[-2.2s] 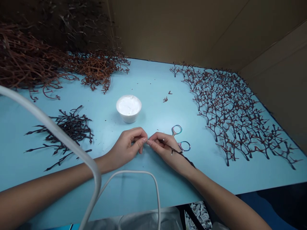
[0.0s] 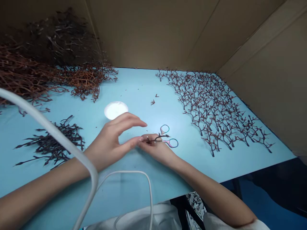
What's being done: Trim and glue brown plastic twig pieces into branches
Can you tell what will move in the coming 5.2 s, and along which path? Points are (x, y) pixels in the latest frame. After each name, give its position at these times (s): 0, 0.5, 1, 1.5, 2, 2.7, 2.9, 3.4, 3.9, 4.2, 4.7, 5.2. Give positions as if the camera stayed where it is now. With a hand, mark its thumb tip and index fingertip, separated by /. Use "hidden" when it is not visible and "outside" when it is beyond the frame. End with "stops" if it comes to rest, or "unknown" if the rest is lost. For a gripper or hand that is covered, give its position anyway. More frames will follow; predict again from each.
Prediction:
dark brown plastic twig with white-tipped buds: (156, 139) (159, 140) (154, 138) (145, 125) (150, 116) (149, 117) (142, 121) (130, 116) (132, 122) (133, 122) (135, 122) (136, 124)
left hand: (141, 133)/(148, 126) (162, 134)/(165, 139) (157, 130)/(160, 134) (138, 115)/(141, 118) (139, 119)/(143, 113) (153, 135)/(157, 135) (151, 134)/(157, 136) (143, 125)/(149, 125) (145, 132)/(146, 134) (145, 133)/(144, 135) (146, 134)/(145, 136) (145, 135)/(146, 137)
right hand: (137, 142)/(135, 146) (137, 147)/(142, 150) (137, 147)/(139, 150) (150, 133)/(146, 134) (158, 126)/(156, 128) (155, 128)/(153, 131) (151, 131)/(149, 137) (149, 133)/(144, 130) (160, 130)/(157, 134) (161, 126)/(159, 133) (165, 120)/(156, 124) (158, 128)/(161, 137)

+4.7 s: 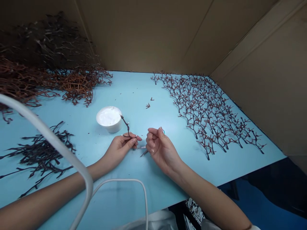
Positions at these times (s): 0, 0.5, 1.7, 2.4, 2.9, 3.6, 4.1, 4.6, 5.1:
right hand: (159, 126)/(149, 130) (151, 135)/(155, 143) (155, 128)/(146, 123) (153, 130)/(146, 130) (149, 136)/(144, 126) (153, 133)/(145, 126) (147, 142)/(145, 122) (147, 142)/(145, 123) (148, 147)/(144, 123)

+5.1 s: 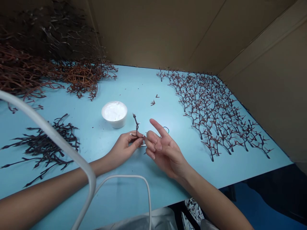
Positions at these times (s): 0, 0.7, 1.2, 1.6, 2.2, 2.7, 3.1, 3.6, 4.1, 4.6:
right hand: (155, 145)/(151, 120) (156, 151)/(156, 124) (160, 134)/(162, 143) (164, 126)/(165, 143) (158, 134)/(167, 144) (164, 142)/(165, 144) (163, 140)/(165, 142) (165, 139)/(167, 144) (164, 144)/(168, 144) (158, 141)/(168, 143)

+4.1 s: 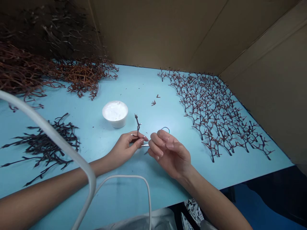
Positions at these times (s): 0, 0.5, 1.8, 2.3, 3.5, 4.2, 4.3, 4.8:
dark brown plastic twig with white-tipped buds: (138, 127) (139, 127) (139, 127) (139, 127) (136, 128) (94, 99) (95, 96) (75, 79)
small iridescent scissors: (157, 142) (157, 142) (157, 142) (157, 142) (157, 142) (157, 142) (162, 140) (157, 129)
left hand: (143, 139)/(146, 143) (143, 139)/(147, 143) (144, 139)/(146, 145) (145, 140)/(147, 145) (145, 140)/(144, 141) (122, 120)/(124, 124) (121, 118)/(124, 123) (107, 105)/(113, 107)
right hand: (165, 145)/(169, 145) (158, 142)/(169, 143) (171, 137)/(161, 128) (176, 124)/(152, 125) (213, 209)/(195, 199) (155, 152)/(156, 136) (162, 143)/(159, 132) (161, 128)/(159, 128)

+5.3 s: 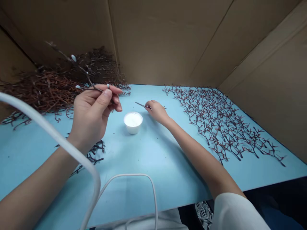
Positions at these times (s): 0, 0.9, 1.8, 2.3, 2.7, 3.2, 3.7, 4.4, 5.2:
dark brown plastic twig with white-tipped buds: (84, 72) (58, 57) outside outside (43, 140) (108, 124) (104, 128) (104, 136) (106, 137)
small iridescent scissors: (146, 107) (136, 107) stops
left hand: (112, 90)/(117, 92) (102, 84)/(104, 85) unknown
right hand: (147, 109)/(146, 108) (154, 146)/(153, 130) (107, 171)/(105, 147) (118, 167)/(115, 144) (108, 194)/(103, 163) (120, 175)/(114, 152) (119, 166)/(114, 152) (118, 167)/(111, 152) outside/(122, 199)

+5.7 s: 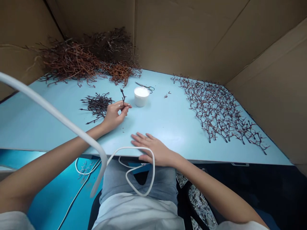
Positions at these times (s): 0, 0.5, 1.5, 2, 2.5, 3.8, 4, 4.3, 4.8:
dark brown plastic twig with white-tipped buds: (124, 98) (125, 98) (67, 92) (72, 101) (80, 107) (82, 112) stops
left hand: (128, 107)/(130, 111) (128, 107)/(131, 111) (88, 104)/(92, 106) (94, 114)/(98, 115) (100, 119)/(103, 120) (100, 122)/(102, 123) stops
right hand: (137, 153)/(131, 141) (133, 134)/(125, 129) (111, 148)/(106, 128) (127, 177)/(116, 157) (152, 179)/(146, 177) (139, 173)/(129, 166) (132, 188)/(125, 180) (127, 196)/(123, 179) (135, 193)/(131, 181)

